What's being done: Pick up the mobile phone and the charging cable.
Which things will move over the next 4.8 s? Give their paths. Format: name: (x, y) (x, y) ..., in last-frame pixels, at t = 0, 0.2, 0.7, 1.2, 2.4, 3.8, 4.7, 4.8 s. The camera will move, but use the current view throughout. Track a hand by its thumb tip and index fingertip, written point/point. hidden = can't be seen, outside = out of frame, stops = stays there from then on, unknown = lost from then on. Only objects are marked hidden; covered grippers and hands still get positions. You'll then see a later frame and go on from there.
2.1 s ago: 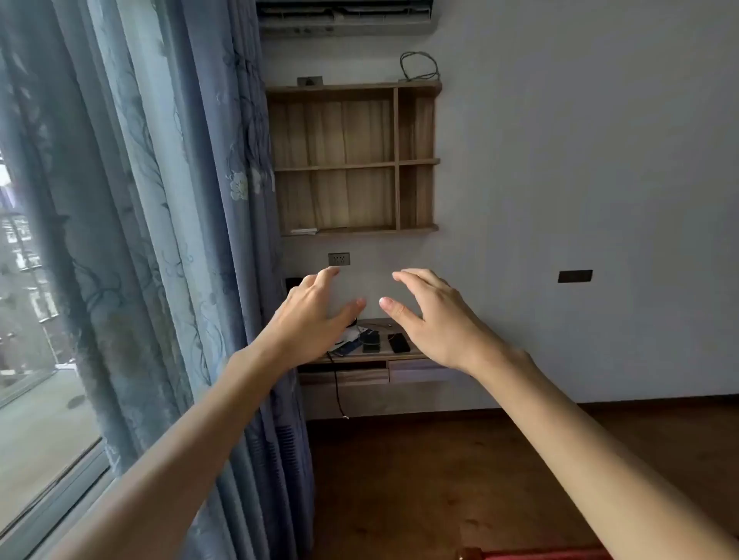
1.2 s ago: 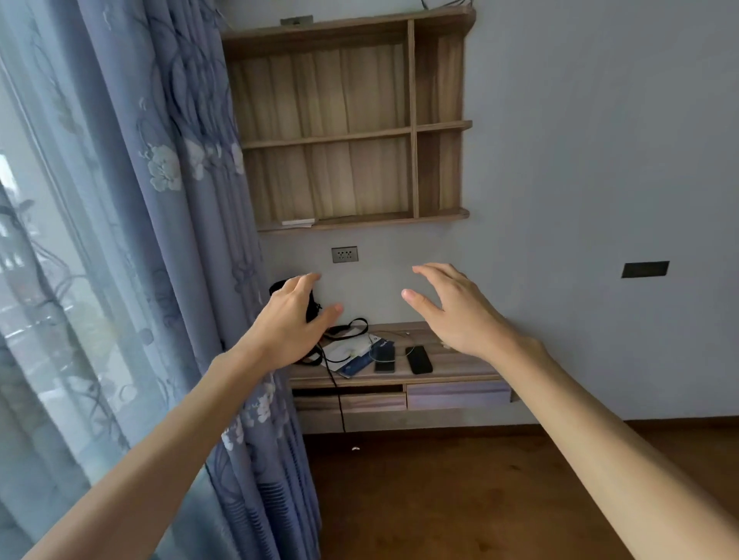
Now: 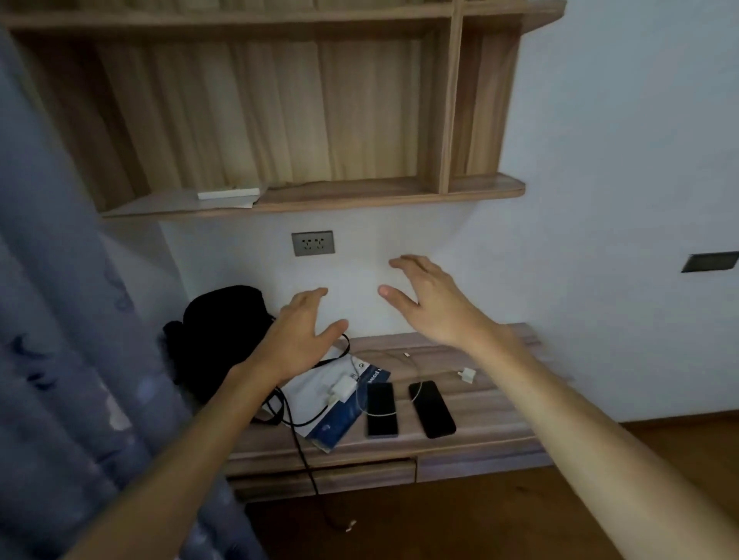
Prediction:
smartphone in grey cartoon case: (381, 409) (381, 409) (381, 409) (381, 409) (382, 402) (306, 381) (296, 340) (302, 328)
black charging cable with white adapter: (291, 423) (291, 423) (291, 423) (291, 423) (291, 423) (322, 412) (328, 346) (331, 340)
left hand: (344, 320)/(324, 287) (342, 310)/(326, 283) (356, 292)/(342, 276) (366, 308)/(358, 299) (368, 391)/(362, 391) (302, 347)/(313, 363) (315, 316)/(320, 331) (318, 305)/(325, 317)
right hand: (383, 287)/(393, 261) (379, 285)/(388, 261) (390, 265)/(393, 254) (388, 291)/(392, 282) (393, 395)/(390, 382) (340, 396)/(332, 380) (367, 327)/(374, 328) (359, 336)/(365, 339)

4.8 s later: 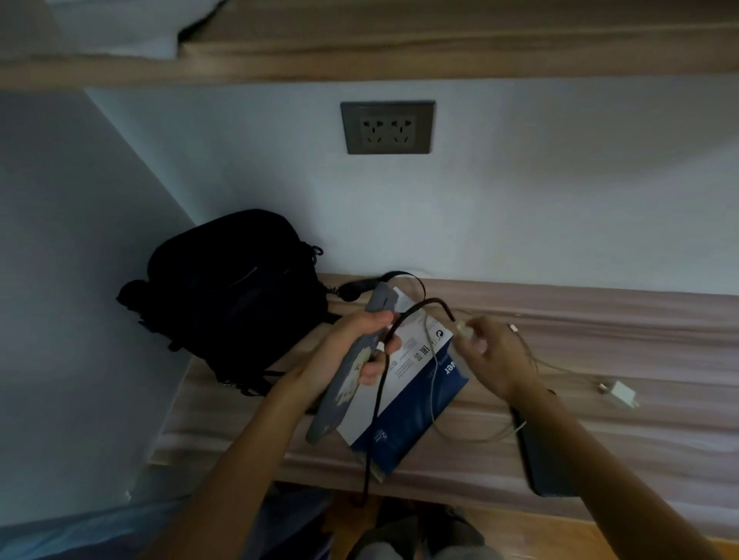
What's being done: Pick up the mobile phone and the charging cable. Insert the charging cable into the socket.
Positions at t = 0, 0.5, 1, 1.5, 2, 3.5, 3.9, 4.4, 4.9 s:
smartphone in grey cartoon case: (352, 363) (376, 280) (388, 319) (529, 278) outside outside hidden hidden hidden
black charging cable with white adapter: (402, 320) (445, 291) (464, 263) (609, 353) outside hidden hidden hidden hidden
left hand: (391, 316)/(400, 330) (407, 223)/(424, 229) (421, 264)/(448, 264) (497, 183)/(517, 181) outside outside unknown
right hand: (455, 332)/(462, 329) (411, 336)/(393, 346) (438, 286)/(424, 303) (530, 358)/(519, 389) outside outside unknown

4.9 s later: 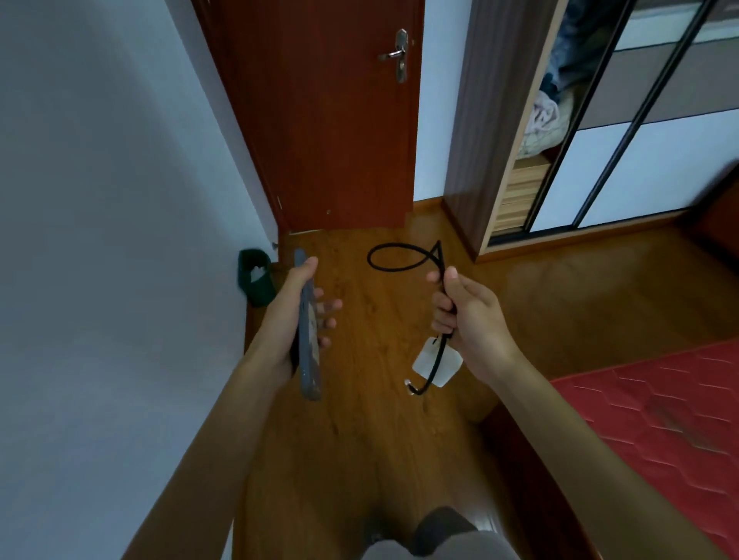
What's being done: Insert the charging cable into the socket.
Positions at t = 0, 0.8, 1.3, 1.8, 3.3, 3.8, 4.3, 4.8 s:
smartphone in grey cartoon case: (307, 326) (474, 157) (555, 120) (610, 80) outside outside outside outside
black charging cable with white adapter: (445, 294) (571, 143) (643, 114) (685, 79) outside outside outside outside
left hand: (315, 257)/(329, 289) (500, 113)/(494, 145) (586, 85)/(574, 114) (644, 47)/(625, 81) outside outside outside outside
right hand: (449, 269)/(423, 282) (577, 134)/(561, 138) (653, 106)/(636, 107) (696, 74)/(679, 74) outside outside outside outside

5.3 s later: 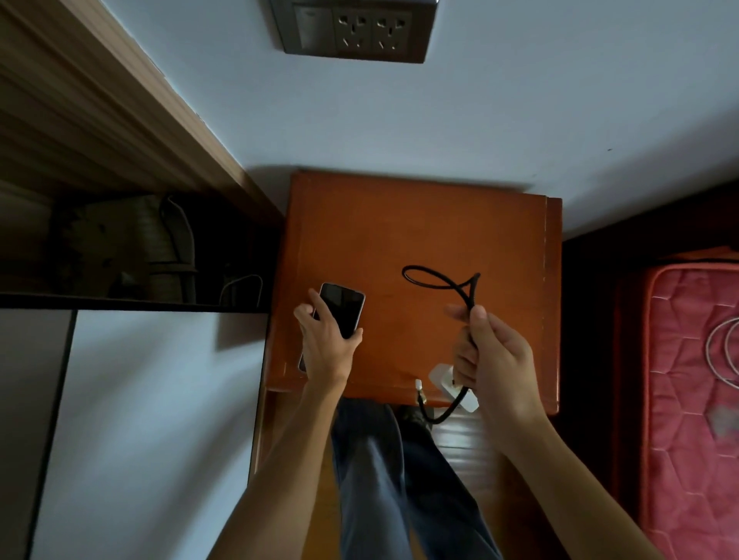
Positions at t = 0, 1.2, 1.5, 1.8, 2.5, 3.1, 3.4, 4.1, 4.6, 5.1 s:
black charging cable with white adapter: (466, 307) (531, 309) (444, 312) (418, 297) (327, 186) (321, 150) (335, 136) (332, 101) (330, 104) (326, 72)
left hand: (364, 330)/(309, 293) (464, 357)/(443, 352) (412, 300)/(357, 267) (404, 268)/(331, 205) (327, 123)/(304, 68) (332, 42)/(338, 43) (340, 15)/(346, 35) outside/(347, 21) (337, 13)/(341, 33) outside
right hand: (476, 309)/(443, 313) (532, 268)/(533, 329) (499, 308)/(472, 327) (458, 313)/(468, 360) (325, 99)/(329, 85) (340, 80)/(357, 78) (353, 54)/(354, 58) (349, 37)/(327, 22) (347, 32)/(324, 27) outside

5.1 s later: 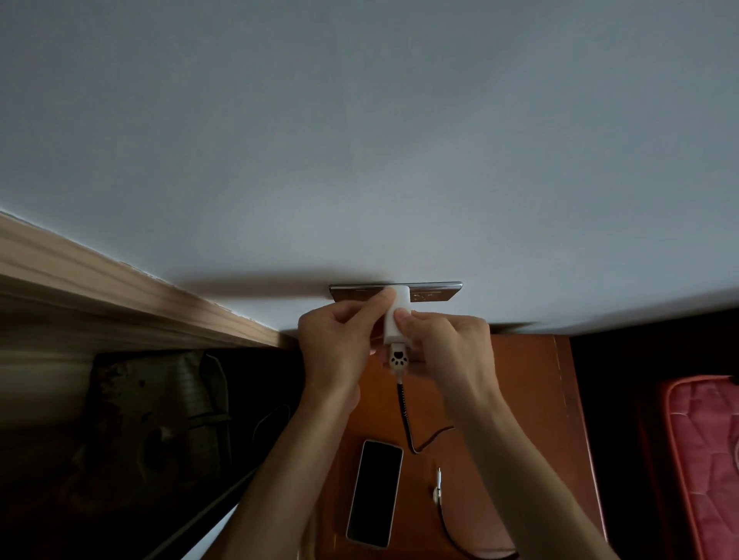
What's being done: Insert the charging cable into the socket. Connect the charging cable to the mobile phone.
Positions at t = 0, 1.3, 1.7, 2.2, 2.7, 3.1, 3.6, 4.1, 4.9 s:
smartphone in grey cartoon case: (375, 493) (375, 493) (375, 493) (375, 493) (381, 485) (378, 490) (386, 493) (386, 486) (395, 478)
black charging cable with white adapter: (403, 406) (397, 408) (408, 406) (414, 435) (456, 420) (462, 423) (468, 472) (476, 485) (480, 501)
left hand: (391, 292)/(394, 307) (396, 304)/(391, 310) (396, 298)/(389, 308) (356, 381)/(376, 383) (399, 484)/(368, 463) (404, 500)/(355, 465) (389, 474)/(380, 478) (391, 469)/(383, 475) (407, 464)/(386, 464)
right hand: (399, 311)/(386, 320) (401, 322)/(384, 333) (398, 317)/(387, 319) (438, 363)/(419, 368) (436, 479)/(444, 483) (430, 494)/(434, 493) (425, 558)/(418, 545) (431, 546)/(427, 526) (435, 532)/(432, 545)

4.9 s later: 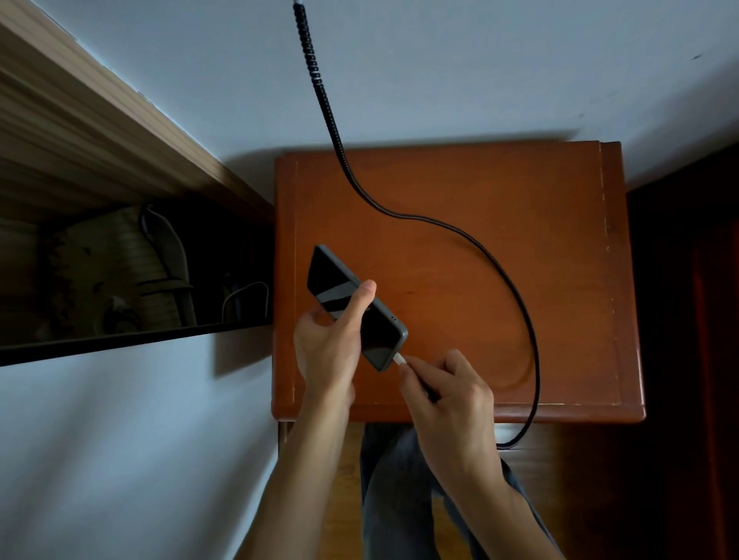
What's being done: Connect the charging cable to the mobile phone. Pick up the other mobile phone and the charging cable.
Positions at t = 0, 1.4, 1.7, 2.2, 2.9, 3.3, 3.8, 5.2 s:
smartphone in grey cartoon case: (357, 307) (511, 307) (415, 329) (381, 337) (379, 353) stops
black charging cable with white adapter: (456, 230) (480, 269) (361, 308) (216, 302) (216, 302) (216, 302) (216, 302) hidden
left hand: (371, 284)/(349, 298) (424, 400)/(411, 360) (312, 429)/(289, 406) (305, 423)/(289, 411) (23, 524)/(58, 452) unknown
right hand: (407, 365)/(401, 380) (504, 367)/(504, 360) (422, 372)/(428, 365) (389, 381)/(412, 377) (214, 452)/(277, 352) unknown

